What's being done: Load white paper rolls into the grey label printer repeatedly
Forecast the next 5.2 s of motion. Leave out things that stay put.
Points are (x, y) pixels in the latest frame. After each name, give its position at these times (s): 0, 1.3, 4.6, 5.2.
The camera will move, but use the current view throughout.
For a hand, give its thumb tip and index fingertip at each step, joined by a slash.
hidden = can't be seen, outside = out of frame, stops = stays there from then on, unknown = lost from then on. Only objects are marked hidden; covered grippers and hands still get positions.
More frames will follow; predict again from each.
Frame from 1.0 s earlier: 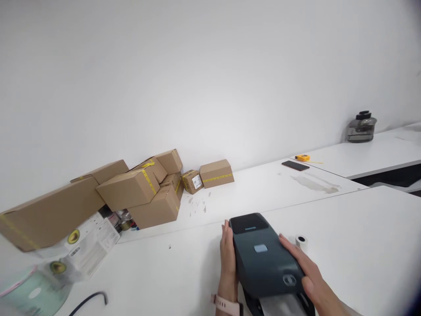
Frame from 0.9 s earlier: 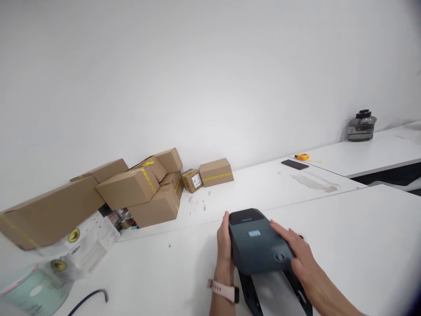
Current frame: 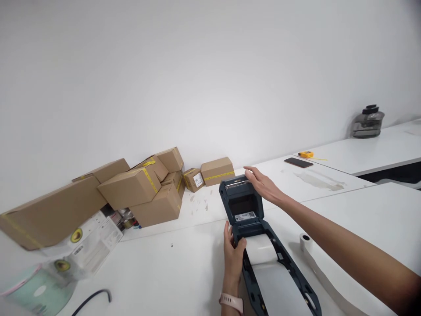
large white paper roll: (261, 249) (259, 252) (297, 222) (297, 222)
small white paper roll: (305, 243) hidden hidden (260, 251)
left hand: (244, 237)/(229, 222) (239, 237)/(227, 223) (245, 238)/(233, 224) (246, 237)/(239, 226)
right hand: (247, 170)/(244, 167) (266, 268)/(250, 245) unknown

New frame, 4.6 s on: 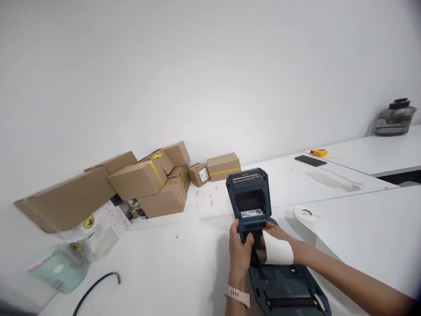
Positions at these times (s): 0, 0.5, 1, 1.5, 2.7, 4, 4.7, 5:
grey label printer: (268, 250) (269, 249) (271, 250) (269, 247) (279, 260) (270, 254) stops
small white paper roll: hidden (267, 248) (269, 253) (270, 259) (279, 264) hidden hidden hidden
left hand: (252, 235)/(239, 220) (252, 233)/(245, 222) (252, 235)/(247, 224) (282, 285)/(284, 280) outside outside outside unknown

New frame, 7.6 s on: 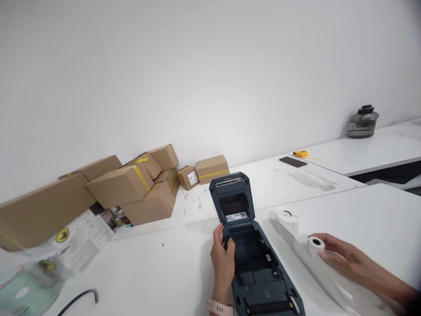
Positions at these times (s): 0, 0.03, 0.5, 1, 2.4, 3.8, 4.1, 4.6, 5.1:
grey label printer: (251, 250) (251, 250) (251, 250) (251, 250) (249, 250) (257, 271) stops
large white paper roll: (287, 223) (287, 223) (286, 222) hidden (248, 252) stops
left hand: (230, 238)/(223, 225) (230, 238)/(223, 225) (231, 239)/(223, 225) (229, 238)/(222, 226) (236, 260)/(220, 245) (247, 294)/(231, 271) (248, 294)/(230, 274) outside unknown

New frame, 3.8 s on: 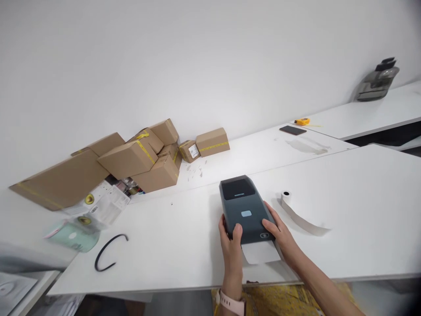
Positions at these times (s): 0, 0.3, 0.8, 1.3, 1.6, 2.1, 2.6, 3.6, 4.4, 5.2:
grey label printer: (245, 212) (246, 213) (246, 213) (246, 213) (246, 213) (244, 209) (241, 200) stops
large white paper roll: (240, 202) (240, 202) (240, 202) (240, 202) (240, 202) (240, 202) (240, 202) (238, 202) (267, 177) (259, 184)
left hand: (236, 223)/(225, 214) (236, 224)/(225, 216) (255, 243)/(262, 257) unknown
right hand: (264, 217)/(263, 202) (264, 218)/(263, 202) (274, 230)/(266, 211) (251, 222)/(244, 213) (266, 224)/(256, 209) (270, 217)/(263, 196) (231, 139)/(228, 141) (239, 213)/(230, 199) (268, 183)/(258, 171) unknown

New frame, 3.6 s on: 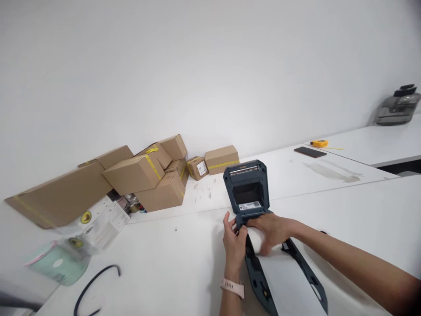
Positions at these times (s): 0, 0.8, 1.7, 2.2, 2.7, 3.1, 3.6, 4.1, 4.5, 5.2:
grey label printer: (266, 240) (266, 240) (266, 240) (264, 237) (267, 238) (267, 236) (266, 237) (269, 240) (275, 253) (274, 255)
large white paper roll: (262, 239) (300, 211) (290, 217) stops
small white paper roll: (323, 233) hidden hidden (265, 246) (263, 236) (263, 237) (271, 253) (271, 251) hidden hidden
left hand: (243, 226)/(230, 212) (244, 223)/(230, 212) (245, 224)/(231, 212) (246, 225)/(234, 213) (250, 238)/(247, 220) (274, 260)/(273, 251) (285, 288)/(294, 287) outside outside outside/(284, 292)
right hand: (264, 255)/(250, 233) (303, 219)/(285, 199) unknown

